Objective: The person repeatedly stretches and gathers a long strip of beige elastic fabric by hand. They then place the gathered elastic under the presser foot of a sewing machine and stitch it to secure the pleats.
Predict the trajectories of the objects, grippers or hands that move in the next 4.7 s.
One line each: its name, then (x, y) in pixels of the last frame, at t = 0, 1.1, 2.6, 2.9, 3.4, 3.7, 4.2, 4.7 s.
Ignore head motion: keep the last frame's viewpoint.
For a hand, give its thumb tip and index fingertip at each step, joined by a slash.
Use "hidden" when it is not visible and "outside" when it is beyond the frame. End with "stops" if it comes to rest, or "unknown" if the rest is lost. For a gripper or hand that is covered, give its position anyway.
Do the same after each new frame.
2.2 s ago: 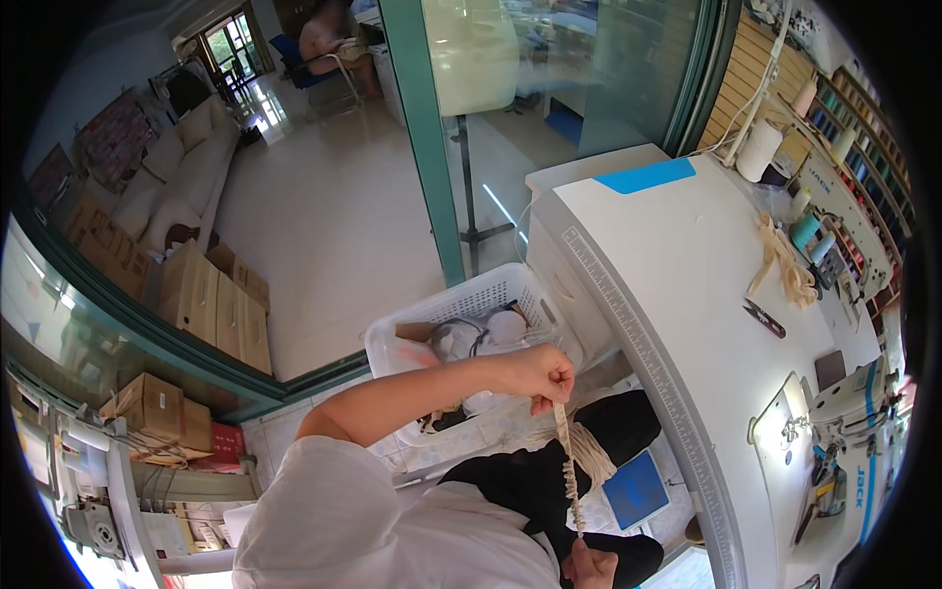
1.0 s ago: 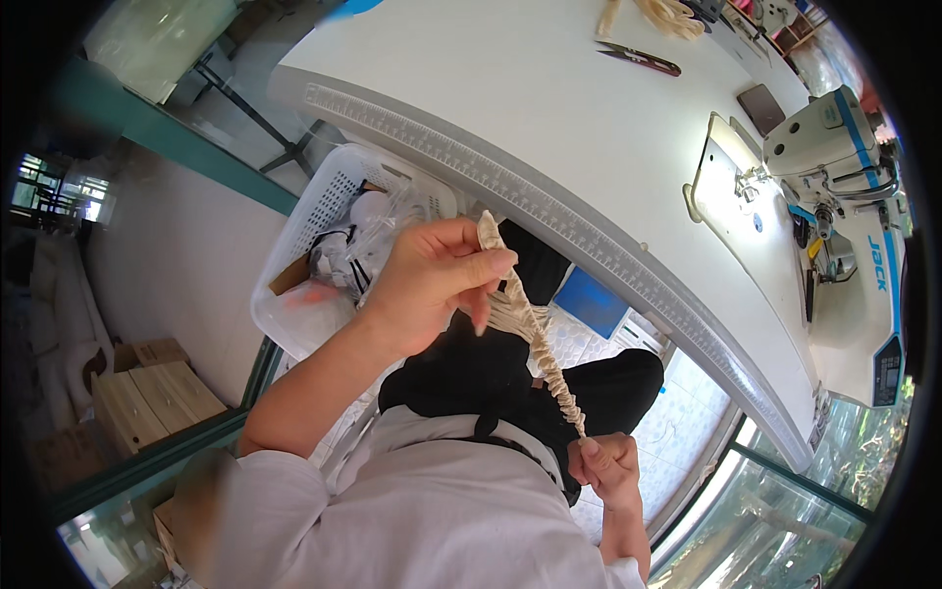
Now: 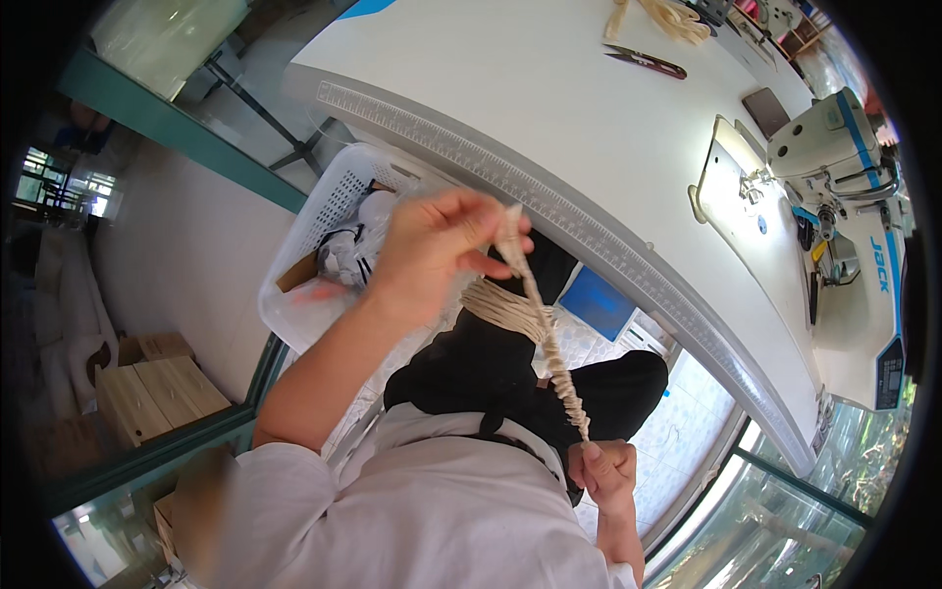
beige fabric strip: (549, 336) (547, 349) (530, 349) (535, 344) (523, 358) (542, 364) (573, 363) (531, 344)
thin metal loop turner: (553, 350) (553, 360) (542, 360) (548, 354) (541, 366) (563, 374) (596, 373) (615, 402)
left hand: (495, 207)/(510, 221) (529, 223)/(539, 224) (476, 226)/(485, 233) (492, 248)/(498, 261) (494, 252)/(502, 243) (486, 334)/(479, 331) (513, 322)/(533, 304) (379, 231)/(377, 228)
right hand: (594, 446)/(591, 486) (583, 445)/(584, 484) (574, 435)/(580, 470) (583, 436)/(586, 465) (591, 445)/(603, 476) (633, 437)/(641, 470) (670, 424)/(668, 457) (696, 445)/(695, 481)

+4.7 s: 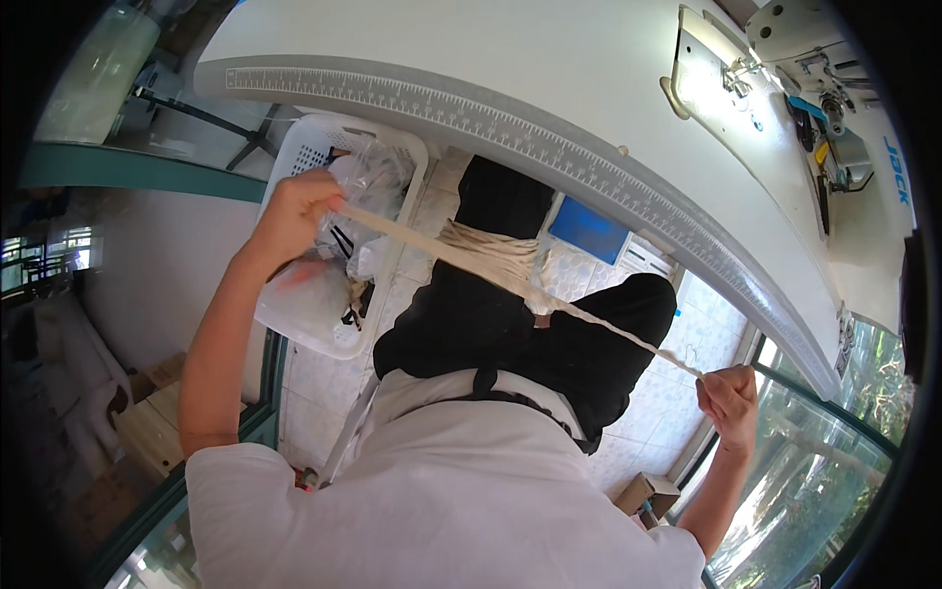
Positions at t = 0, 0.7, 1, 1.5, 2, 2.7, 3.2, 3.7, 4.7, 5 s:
beige fabric strip: (508, 284) (534, 279) (433, 275) (423, 281) (552, 320) (633, 321) (590, 366) (584, 326) (640, 339) (626, 347)
thin metal loop turner: (618, 333) (670, 344) (632, 346) (637, 349) (674, 263) (710, 104) stops
left hand: (326, 200)/(324, 197) (401, 226)/(404, 227) (324, 238)/(325, 239) (323, 247)/(325, 247) (553, 289)/(552, 313) (628, 313)/(623, 349) (553, 373)/(527, 399) (539, 323)/(517, 352) (453, 298)/(446, 303) (595, 360)/(597, 361)
right hand: (715, 373)/(719, 413) (744, 370)/(747, 409) (723, 376)/(733, 410) (739, 378)/(751, 412) (750, 414)/(755, 442) (680, 289)/(644, 289) (716, 326)/(700, 329) (685, 328)/(697, 325) (645, 372)/(640, 371) (657, 354)/(658, 357)

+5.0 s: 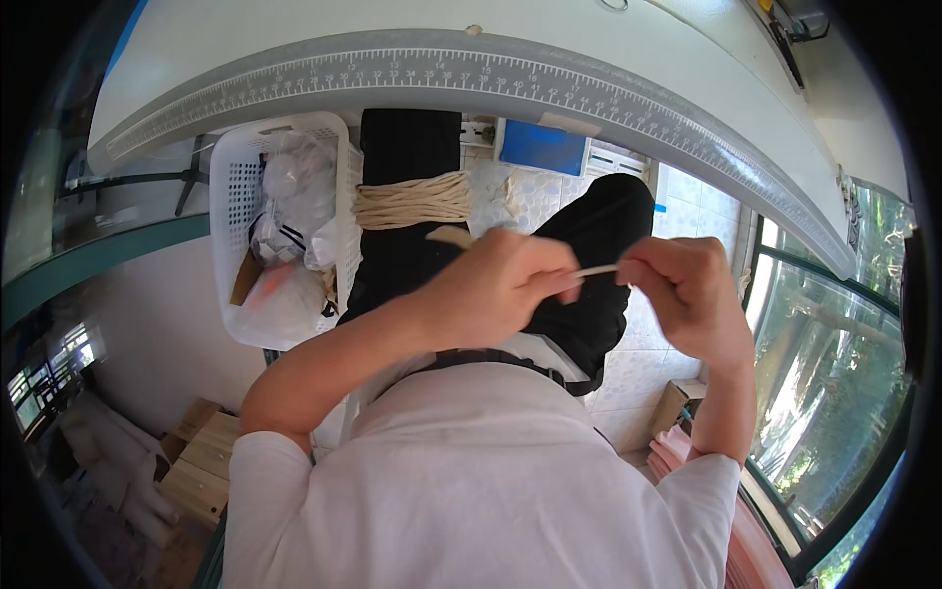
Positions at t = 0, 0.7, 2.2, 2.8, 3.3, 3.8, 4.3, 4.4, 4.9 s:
beige fabric strip: (589, 271) (559, 258) (363, 209) hidden hidden hidden hidden hidden hidden
beige fabric strip: hidden hidden hidden hidden hidden hidden outside outside (402, 196)
thin metal loop turner: outside outside outside outside (532, 119) (511, 123) (436, 244) (438, 242) (421, 266)
left hand: (557, 294)/(562, 293) (564, 255)/(586, 229) (271, 195)/(265, 187) unknown
right hand: (631, 271)/(634, 274) (592, 260)/(596, 264) (608, 0)/outside (648, 43)/(661, 46) (600, 271)/(594, 256) (574, 255)/(573, 239) (450, 215)/(433, 216) (416, 202)/(395, 215) (435, 310)/(428, 300)

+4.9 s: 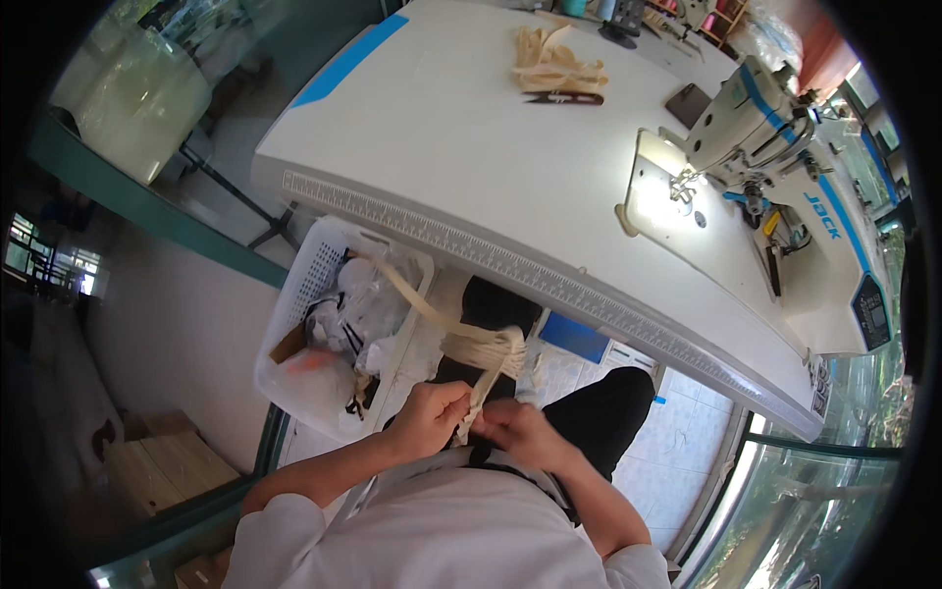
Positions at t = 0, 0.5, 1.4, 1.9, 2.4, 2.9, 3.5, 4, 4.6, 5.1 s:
beige fabric strip: (503, 348) (483, 352) (481, 346) (478, 370) (452, 339) (461, 332) (456, 332) (455, 334) (485, 353) (482, 354)
thin metal loop turner: (478, 398) (471, 396) (469, 389) (472, 391) (460, 357) (474, 345) (472, 346) (471, 348) (510, 370) (510, 372)
left hand: (468, 399)/(476, 409) (467, 426)/(469, 423) (477, 354)/(478, 351) (473, 365)/(473, 352) (456, 274)/(454, 286) (434, 237)/(451, 242) (449, 248)/(455, 220) (449, 249)/(458, 225) (443, 263)/(453, 243) (450, 294)/(446, 293)
right hand: (477, 432)/(472, 424) (473, 383)/(466, 387) (467, 401)/(464, 402) (483, 361)/(482, 358) (483, 423)/(486, 406) (508, 424)/(513, 458) (501, 427)/(502, 465) (496, 429)/(500, 464) (564, 444)/(564, 479) (571, 438)/(575, 474)

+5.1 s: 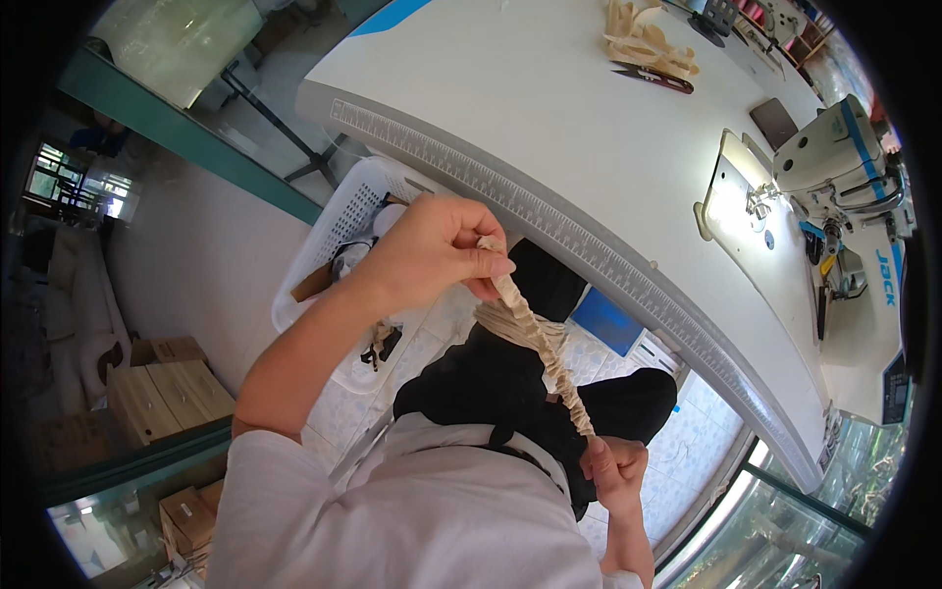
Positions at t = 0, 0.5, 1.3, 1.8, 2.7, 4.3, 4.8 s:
beige fabric strip: (539, 339) (522, 344) (542, 379) (516, 381) (474, 371) (484, 376) (593, 416)
thin metal loop turner: (548, 355) (535, 364) (551, 390) (543, 404) (604, 449) (611, 417) (674, 354)
left hand: (507, 261)/(502, 259) (480, 250)/(481, 257) (422, 235)/(432, 232) (411, 269)/(416, 266) (350, 264)/(349, 267) (411, 363)/(401, 367) (535, 450)/(534, 458)
right hand: (597, 438)/(590, 474) (579, 444)/(582, 476) (611, 457)/(614, 490) (617, 457)/(621, 487) (641, 473)/(650, 501) (668, 472)/(679, 498) (735, 470)/(733, 501)

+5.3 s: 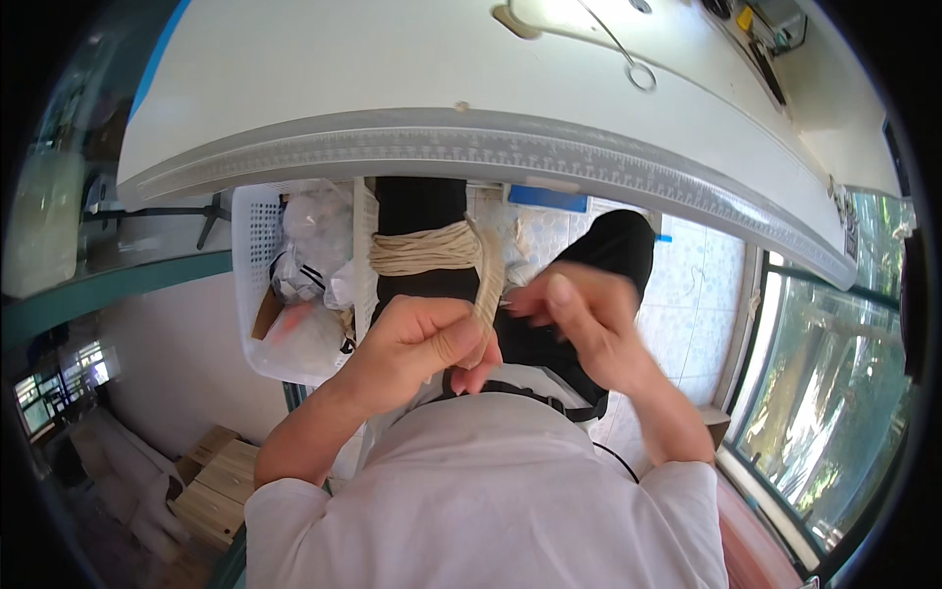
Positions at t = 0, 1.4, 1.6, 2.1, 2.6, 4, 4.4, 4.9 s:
beige fabric strip: (490, 280) (488, 313) (479, 321) (510, 328) (597, 312) (394, 294) (383, 260) hidden
thin metal loop turner: (606, 29) (606, 29) (606, 29) (606, 29) (606, 29) (606, 29) outside outside
left hand: (479, 319)/(488, 360) (419, 349)/(414, 350) (383, 336)/(383, 334) (449, 340)/(446, 342) (463, 304)/(468, 268) (359, 311)/(360, 301) (339, 217)/(339, 206) outside
right hand: (556, 263)/(540, 288) (583, 284)/(578, 261) (513, 323)/(511, 312) (569, 325)/(570, 334) (629, 318)/(627, 318) (475, 303)/(474, 294) (589, 59)/(595, 56) (617, 61)/(633, 68)

